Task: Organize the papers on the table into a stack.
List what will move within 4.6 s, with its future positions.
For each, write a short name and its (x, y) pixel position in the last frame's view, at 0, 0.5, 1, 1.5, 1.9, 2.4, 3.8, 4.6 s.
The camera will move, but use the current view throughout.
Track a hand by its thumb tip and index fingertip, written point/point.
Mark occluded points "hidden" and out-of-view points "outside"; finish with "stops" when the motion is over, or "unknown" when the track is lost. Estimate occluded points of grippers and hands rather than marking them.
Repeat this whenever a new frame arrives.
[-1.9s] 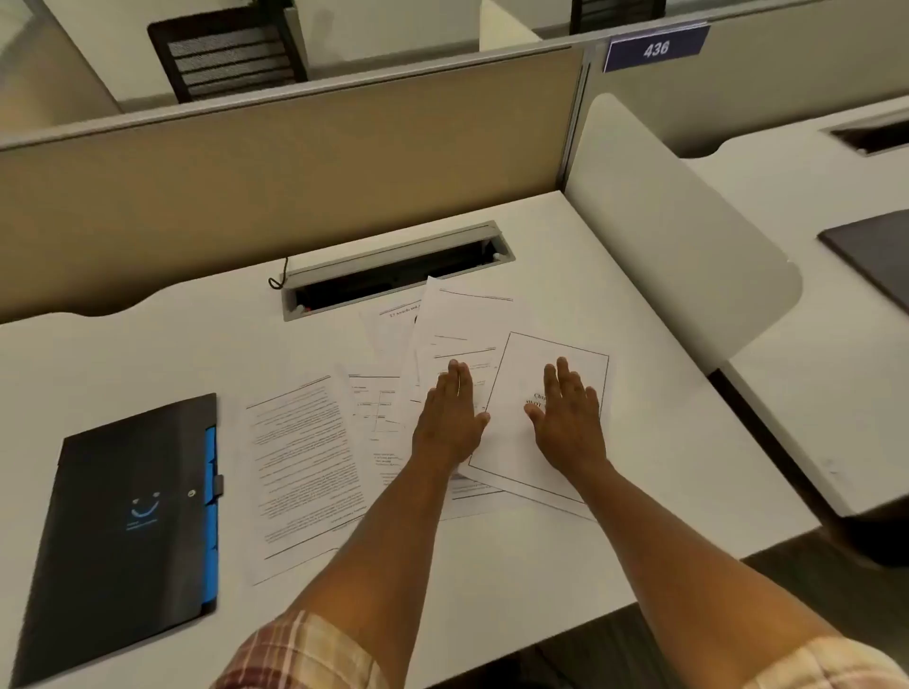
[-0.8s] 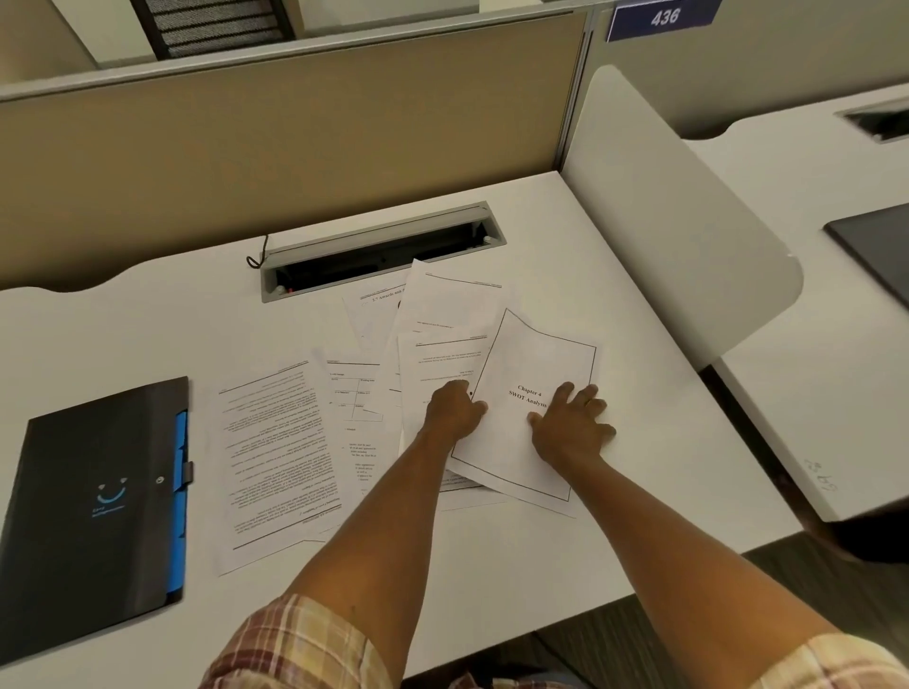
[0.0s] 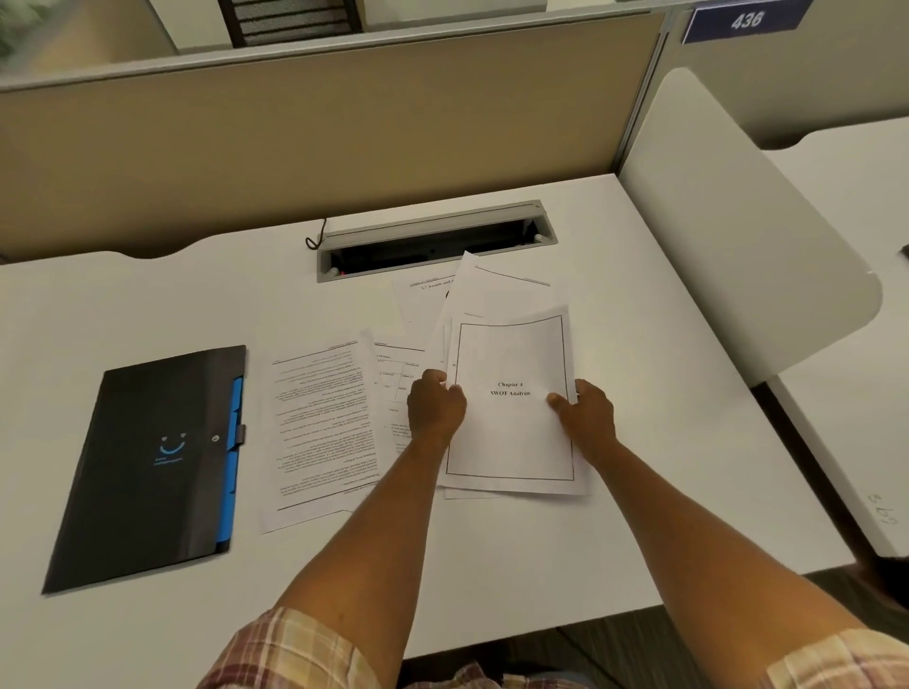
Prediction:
paper stack with bordered title page: (511, 398) (507, 403) (507, 378) (480, 349) (447, 367) (478, 377) (481, 425) (475, 424)
sheet with dense text: (321, 425) (321, 425) (321, 425) (321, 425) (331, 423) (319, 428) (340, 453) (359, 448)
left hand: (454, 388)/(443, 377) (470, 397)/(457, 393) (470, 373)/(463, 359) (376, 347)/(378, 354) (339, 419)/(257, 414) (316, 427)/(271, 433) (327, 439)/(278, 429) (336, 450)/(291, 434)
right hand: (552, 398)/(565, 403) (546, 402)/(565, 394) (540, 364)/(570, 363) (513, 353)/(514, 345) (481, 367)/(483, 360) (513, 382)/(519, 374) (519, 436)/(526, 429) (510, 436)/(516, 426)

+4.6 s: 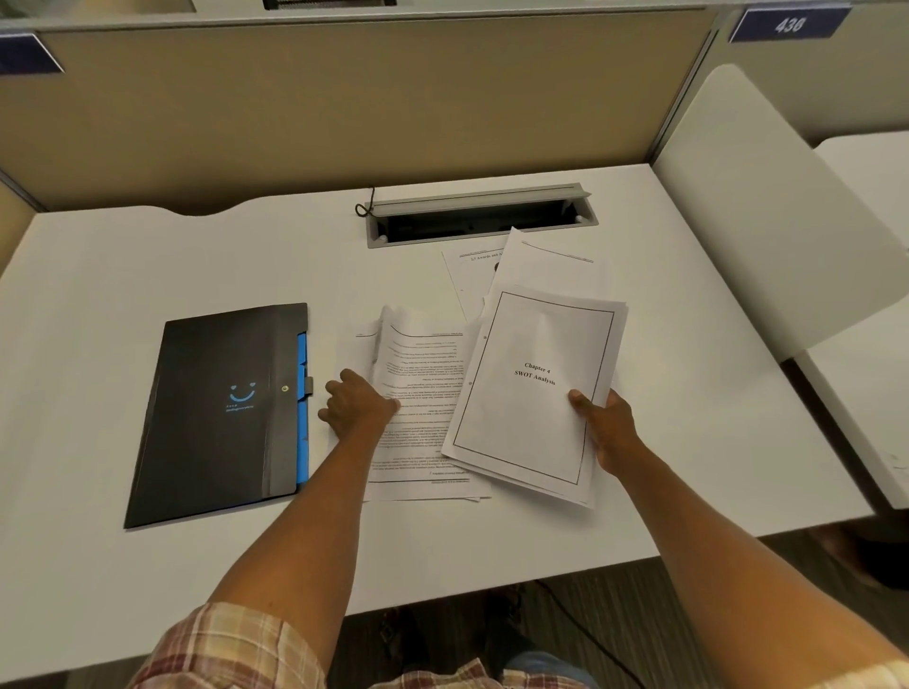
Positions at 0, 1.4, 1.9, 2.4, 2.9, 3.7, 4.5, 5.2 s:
paper stack with bordered title page: (535, 382) (501, 408) (479, 401) (448, 405) (436, 384) (457, 421) (470, 299) (475, 291)
left hand: (401, 402)/(355, 387) (412, 373)/(388, 370) (420, 382)/(405, 389) (420, 400)/(410, 391) (400, 369)/(395, 364) (427, 404)/(424, 411) (423, 311)/(409, 290) (434, 277)/(420, 266)
right hand: (570, 393)/(576, 385) (538, 409)/(544, 399) (515, 392)/(525, 383) (519, 368)/(520, 389) (510, 330)/(488, 350) (490, 404)/(500, 398) (514, 315)/(527, 295) (513, 302)/(524, 284)

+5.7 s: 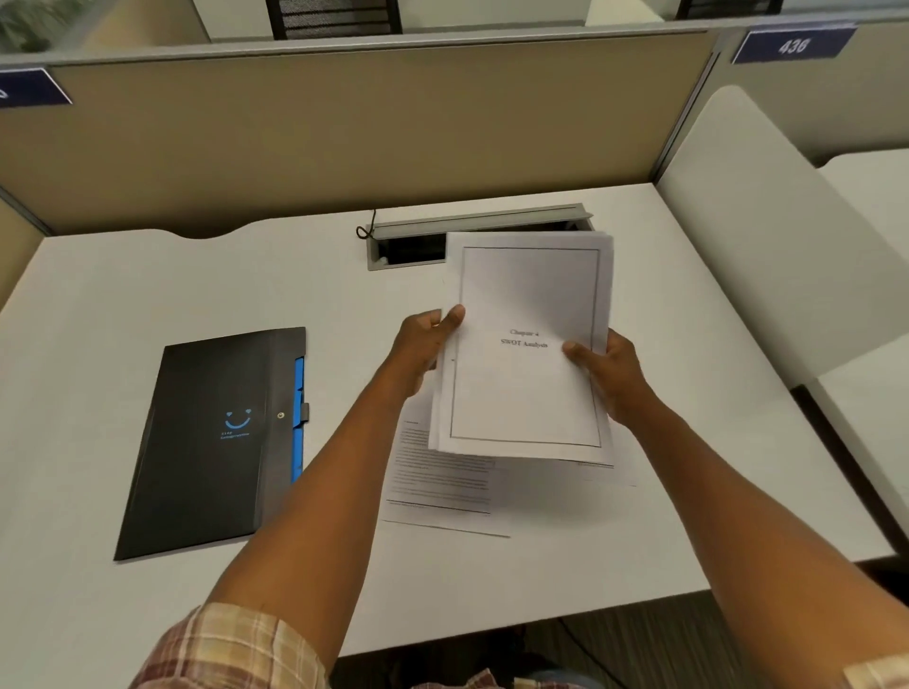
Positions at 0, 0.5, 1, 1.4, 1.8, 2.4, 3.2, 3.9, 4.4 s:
paper stack with bordered title page: (525, 342) (619, 369) (597, 379) (595, 381) (601, 380) (584, 368) (583, 410) (572, 435) (596, 407)
sheet with table and text: (438, 462) (438, 462) (438, 462) (438, 462) (438, 462) (438, 462) (438, 462) (450, 433) (428, 362)
sheet with icon list: (531, 434) (531, 434) (615, 293) (630, 285) (640, 282) hidden hidden hidden hidden
left hand: (460, 307)/(453, 328) (501, 361)/(484, 348) (534, 362)/(501, 354) (540, 357)/(505, 352) (545, 346)/(524, 347) (563, 336)/(547, 325) (495, 365)/(489, 362) (428, 419)/(404, 409) (416, 352)/(406, 342)
right hand: (563, 346)/(565, 333) (654, 382)/(656, 369) (634, 384)/(636, 373) (631, 385)/(633, 377) (634, 383)/(635, 375) (633, 366)/(631, 357) (610, 417)/(604, 405) (605, 438)/(608, 427) (625, 418)/(622, 401)

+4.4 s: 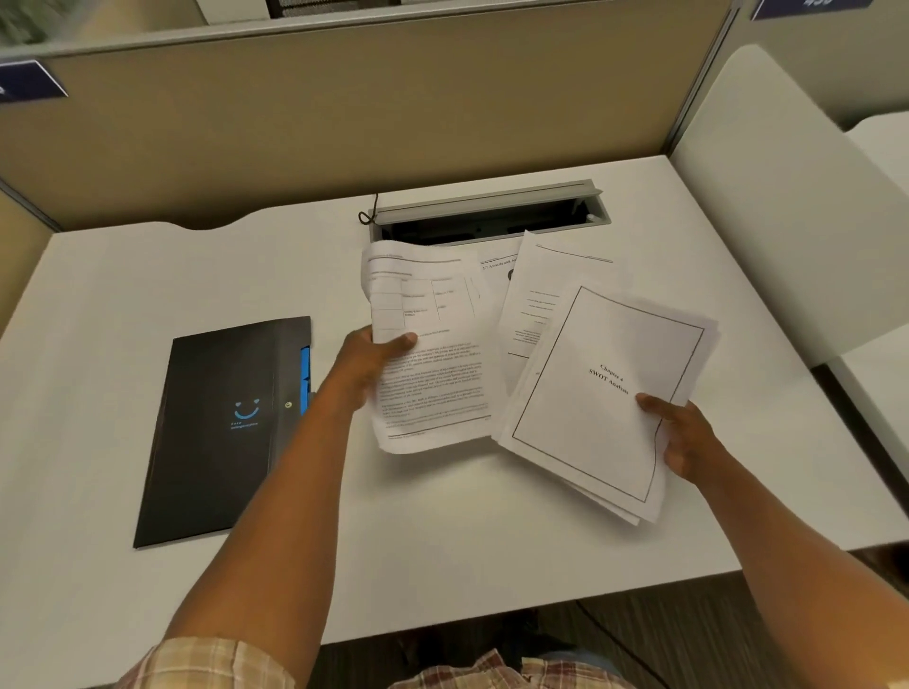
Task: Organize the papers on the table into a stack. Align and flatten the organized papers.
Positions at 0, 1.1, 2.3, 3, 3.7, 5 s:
paper stack with bordered title page: (605, 391) (605, 320) (546, 310) (546, 314) (550, 321) (473, 270)
left hand: (419, 338)/(409, 329) (527, 290)/(494, 273) (491, 293)/(467, 303) (502, 298)/(482, 306) (503, 301)/(485, 301) (404, 271)/(390, 249)
right hand: (636, 401)/(633, 384) (634, 322)/(634, 314) (570, 299)/(573, 294) (574, 304)/(604, 291) (581, 305)/(594, 303) (521, 264)/(527, 235)

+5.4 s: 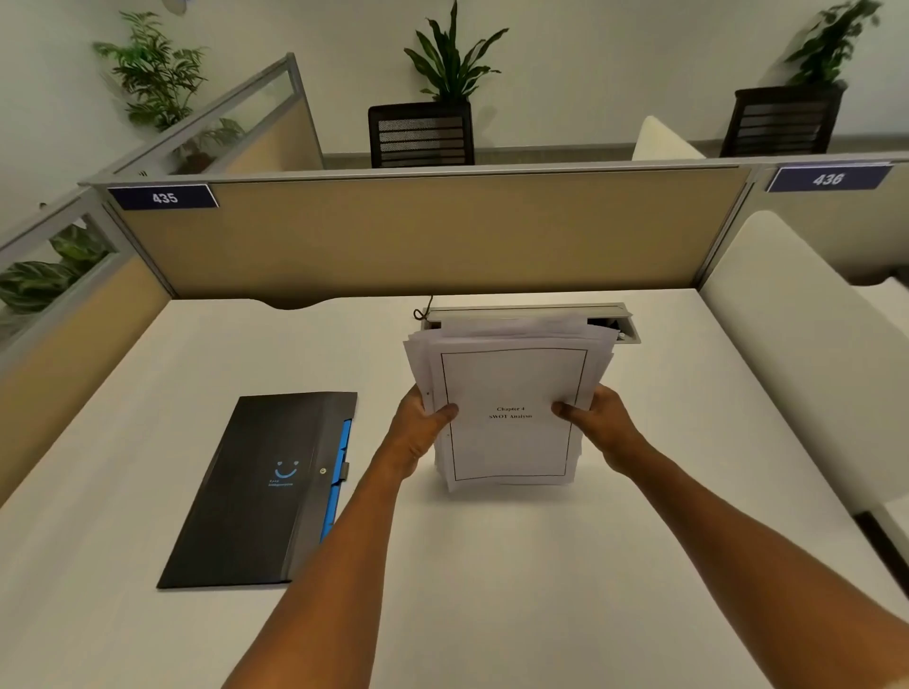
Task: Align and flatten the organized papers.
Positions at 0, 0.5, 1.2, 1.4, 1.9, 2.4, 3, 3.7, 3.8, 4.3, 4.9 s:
paper stack with bordered title page: (511, 411) (512, 415) (509, 428) (509, 431) (510, 430) (506, 430) (500, 433) (492, 414) (495, 405) (504, 388) (498, 398)
left hand: (457, 405)/(448, 381) (463, 410)/(447, 383) (470, 420)/(456, 391) (473, 414)/(458, 387) (476, 412)/(463, 388) (474, 416)/(463, 388) (477, 415)/(466, 386) (444, 364)/(437, 351) (441, 360)/(434, 348) (451, 383)/(445, 368) (460, 409)/(447, 385)
right hand: (551, 407)/(552, 385) (548, 414)/(557, 389) (541, 419)/(558, 393) (549, 396)/(566, 370) (623, 355)/(608, 357) (589, 344)/(587, 338) (503, 352)/(498, 349) (555, 352)/(568, 329) (542, 380)/(550, 360) (550, 374)/(554, 360) (538, 418)/(539, 399)

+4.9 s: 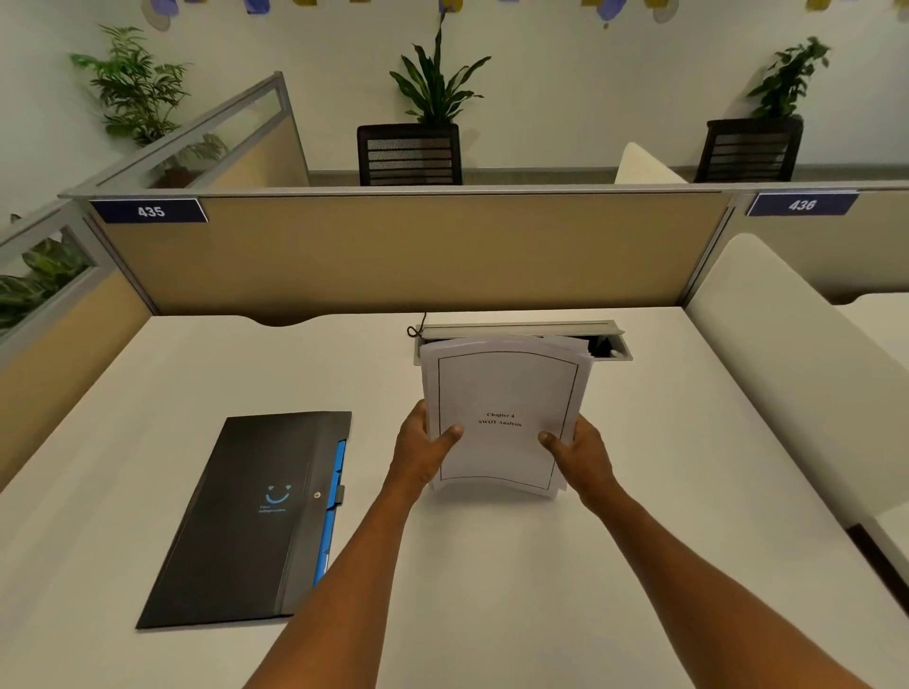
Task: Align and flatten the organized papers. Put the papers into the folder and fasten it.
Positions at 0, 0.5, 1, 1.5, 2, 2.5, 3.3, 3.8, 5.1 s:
paper stack with bordered title page: (501, 416) (476, 388) (497, 363) (506, 401) (508, 417) (504, 432) (506, 430) (494, 446) (429, 480)
left hand: (463, 428)/(449, 404) (440, 401)/(431, 398) (447, 383)/(436, 372) (439, 390)/(430, 373) (447, 423)/(436, 406) (454, 437)/(431, 419) (453, 435)/(439, 422) (443, 422)/(430, 405) (325, 510)/(279, 472)
right hand: (542, 436)/(542, 417) (565, 412)/(577, 410) (558, 413)/(560, 401) (579, 420)/(579, 406) (574, 433)/(578, 423) (567, 438)/(574, 426) (572, 441)/(575, 428) (579, 422)/(581, 412) (452, 467)/(455, 458)

